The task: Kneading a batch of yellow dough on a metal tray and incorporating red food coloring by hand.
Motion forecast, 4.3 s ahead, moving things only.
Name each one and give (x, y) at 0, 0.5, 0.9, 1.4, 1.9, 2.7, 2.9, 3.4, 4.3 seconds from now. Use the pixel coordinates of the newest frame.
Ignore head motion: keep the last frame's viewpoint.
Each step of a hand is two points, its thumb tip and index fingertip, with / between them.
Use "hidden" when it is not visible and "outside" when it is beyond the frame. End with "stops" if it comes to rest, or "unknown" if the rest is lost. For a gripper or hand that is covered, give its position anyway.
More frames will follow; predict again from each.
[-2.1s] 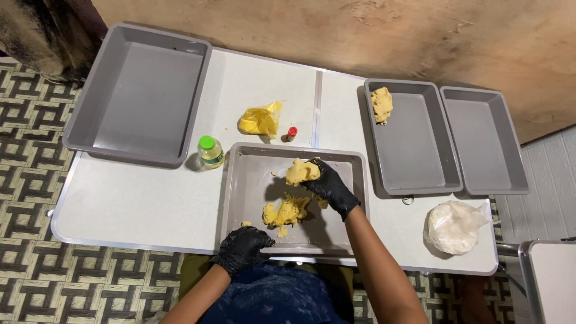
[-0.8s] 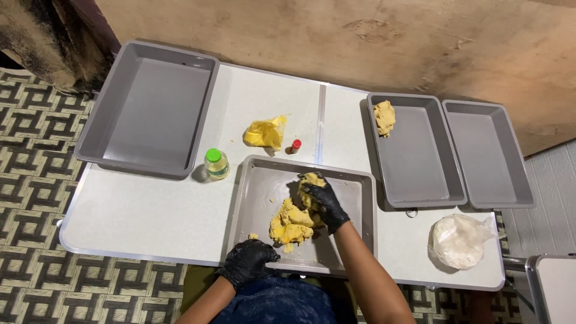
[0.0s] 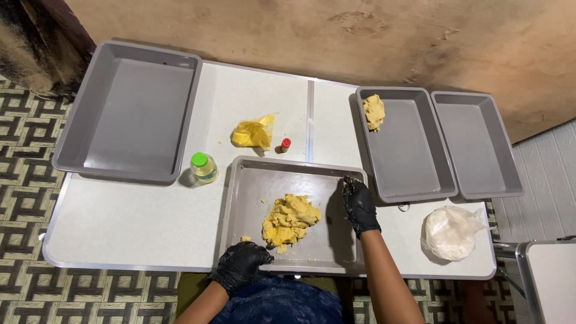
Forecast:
yellow dough: (290, 220) (278, 222) (279, 225) (298, 217) (295, 219) (283, 228) (283, 226) (307, 216) (314, 223)
left hand: (257, 267)/(271, 259) (265, 269)/(269, 258) (256, 263)/(269, 261) (259, 264)/(274, 258) (263, 265)/(273, 255) (271, 272)/(269, 254) (271, 272)/(267, 256) (257, 262)/(272, 249) (229, 236)/(242, 222)
right hand: (346, 186)/(341, 177) (279, 241)/(274, 201) (276, 218)/(275, 206) (306, 209)/(311, 178) (323, 193)/(318, 181) (292, 242)/(266, 208) (286, 219)/(281, 205) (311, 201)/(313, 177) (236, 250)/(241, 240)

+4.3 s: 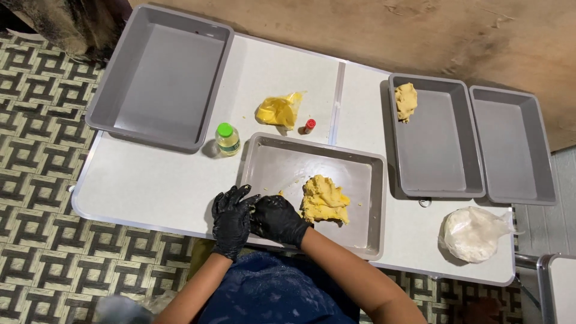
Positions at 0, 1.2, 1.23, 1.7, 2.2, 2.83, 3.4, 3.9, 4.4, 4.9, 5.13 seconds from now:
yellow dough: (324, 200) (324, 200) (324, 200) (324, 200) (324, 200) (330, 203) (330, 202) (314, 197) (317, 201) (324, 186) (335, 187)
left hand: (246, 208)/(259, 196) (275, 225)/(271, 216) (276, 225)/(272, 216) (275, 227)/(270, 219) (273, 232)/(266, 224) (274, 236)/(266, 230) (277, 238)/(267, 233) (278, 235)/(266, 233) (283, 236)/(269, 236) (290, 235)/(273, 236) (293, 234)/(275, 236)
right hand: (251, 223)/(256, 214) (299, 225)/(289, 217) (292, 227)/(290, 216) (315, 239)/(314, 227) (266, 202)/(269, 196) (336, 205)/(338, 193) (334, 200)/(344, 175) (319, 168)/(311, 170) (311, 221)/(315, 184) (318, 184)/(325, 164) (327, 181)/(336, 160)

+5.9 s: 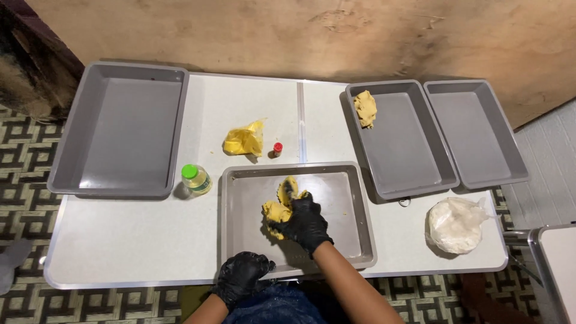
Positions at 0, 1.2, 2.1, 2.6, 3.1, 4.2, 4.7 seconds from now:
yellow dough: (284, 210) (290, 211) (294, 216) (290, 215) (281, 221) (294, 211) (298, 211)
left hand: (266, 279)/(276, 264) (263, 276)/(273, 266) (272, 267)/(270, 253) (268, 277)/(272, 265) (267, 276)/(272, 263) (264, 280)/(271, 270) (265, 281)/(272, 269)
right hand: (272, 221)/(286, 198) (283, 214)/(276, 186) (297, 229)/(290, 202) (302, 216)/(306, 178) (263, 216)/(262, 202) (296, 195)/(289, 186) (317, 225)/(307, 187)

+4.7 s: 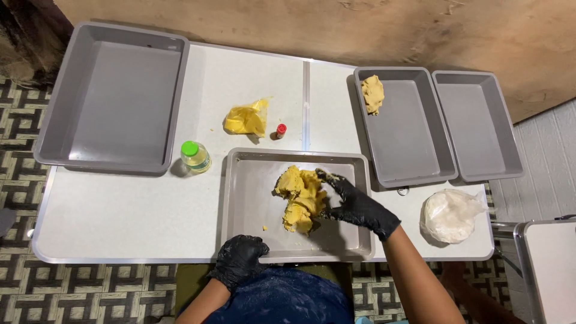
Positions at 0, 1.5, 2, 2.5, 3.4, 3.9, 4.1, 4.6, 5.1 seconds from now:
yellow dough: (301, 197) (294, 194) (289, 201) (296, 196) (293, 197) (287, 195) (294, 201) (299, 204) (285, 204)
right hand: (322, 213)/(314, 174) (309, 205)/(311, 170) (270, 211)/(262, 185) (277, 181)/(274, 169) (278, 196)/(294, 168) (279, 180)/(281, 170) (293, 187)/(296, 165) (332, 195)/(327, 184) (261, 211)/(268, 188)

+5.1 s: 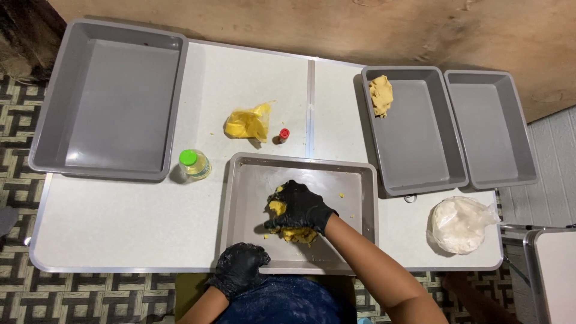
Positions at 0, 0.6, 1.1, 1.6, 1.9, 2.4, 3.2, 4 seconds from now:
yellow dough: (289, 217) (287, 215) (294, 201) (298, 221) (301, 215) (280, 228) (292, 231) (288, 220)
right hand: (264, 227)/(272, 199) (275, 239)/(270, 203) (278, 182)/(278, 170) (315, 225)/(301, 216) (330, 212)/(327, 196) (268, 231)/(270, 218) (313, 228)/(300, 215) (278, 197)/(278, 180)

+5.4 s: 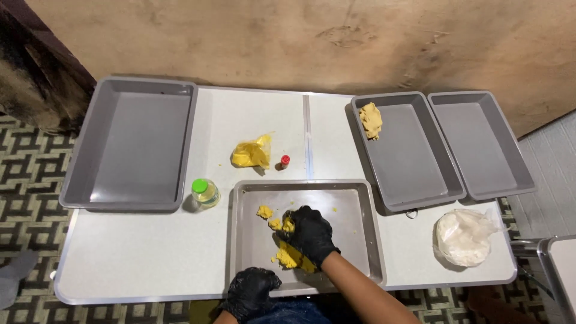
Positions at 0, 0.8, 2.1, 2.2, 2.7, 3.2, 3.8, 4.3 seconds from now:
yellow dough: (292, 244) (301, 250) (305, 231) (306, 232) (307, 236) (297, 235) (300, 231) (293, 239)
left hand: (271, 298)/(278, 286) (277, 310)/(280, 295) (277, 302)/(281, 293) (277, 302)/(280, 294) (279, 299)/(282, 293) (280, 303)/(281, 291) stops
right hand: (278, 234)/(294, 217) (295, 246)/(297, 222) (301, 212)/(301, 194) (309, 221)/(312, 198) (322, 246)/(313, 240) (286, 238)/(295, 201) (296, 209)/(291, 199) (289, 253)/(280, 230)

